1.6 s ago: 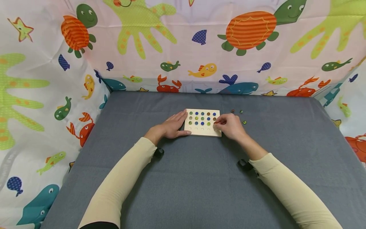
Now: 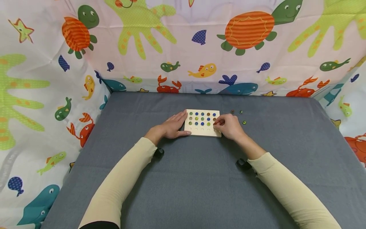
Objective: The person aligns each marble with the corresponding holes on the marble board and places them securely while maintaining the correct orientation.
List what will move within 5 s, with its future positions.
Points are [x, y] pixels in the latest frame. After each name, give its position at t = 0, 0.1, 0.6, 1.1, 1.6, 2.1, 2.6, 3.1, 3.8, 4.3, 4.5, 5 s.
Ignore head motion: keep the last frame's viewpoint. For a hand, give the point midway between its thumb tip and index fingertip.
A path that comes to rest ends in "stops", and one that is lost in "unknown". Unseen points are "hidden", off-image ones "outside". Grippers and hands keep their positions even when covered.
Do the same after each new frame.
right hand: [215, 125] [216, 125] [222, 124] [230, 125] [235, 124] [234, 124] [230, 125] stops

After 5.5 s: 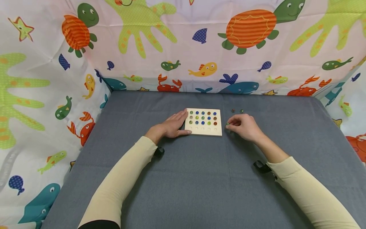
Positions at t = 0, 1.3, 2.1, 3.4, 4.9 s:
green marble: [228, 125] [221, 122] [216, 122] [206, 123] [195, 124]
right hand: [228, 125] [222, 123] [217, 122] [206, 123] [195, 126]

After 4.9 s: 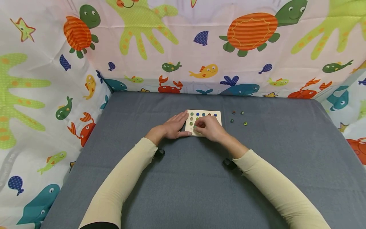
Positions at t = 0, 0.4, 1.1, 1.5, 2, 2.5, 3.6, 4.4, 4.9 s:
right hand: [195, 127] [194, 127] [192, 128] [191, 128] [193, 128] [196, 131] [203, 132] [211, 131] [217, 131]

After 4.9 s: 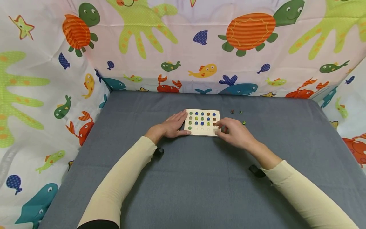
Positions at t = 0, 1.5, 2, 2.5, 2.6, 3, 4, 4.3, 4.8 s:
right hand: [216, 130] [234, 127] [241, 125] stops

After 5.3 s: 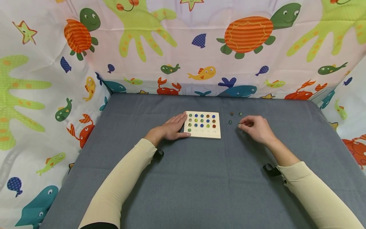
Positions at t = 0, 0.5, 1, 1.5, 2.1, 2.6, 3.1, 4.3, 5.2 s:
yellow-green marble: [240, 124] [237, 124] [233, 124] [226, 123] [216, 123] [210, 123] [205, 123] [196, 128] [196, 130]
right hand: [240, 125] [236, 124] [232, 124] [226, 123] [216, 122] [210, 123] [205, 124] [196, 129] [198, 129]

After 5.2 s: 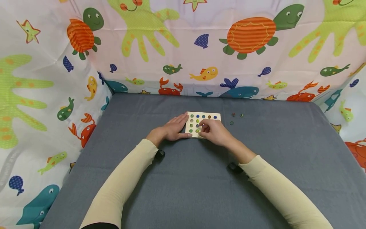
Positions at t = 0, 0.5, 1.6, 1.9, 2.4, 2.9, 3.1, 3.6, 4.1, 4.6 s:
right hand: [200, 130] [208, 131] [231, 126] [233, 124] [232, 123] [231, 123] [232, 123] [231, 124] [230, 126] [229, 126]

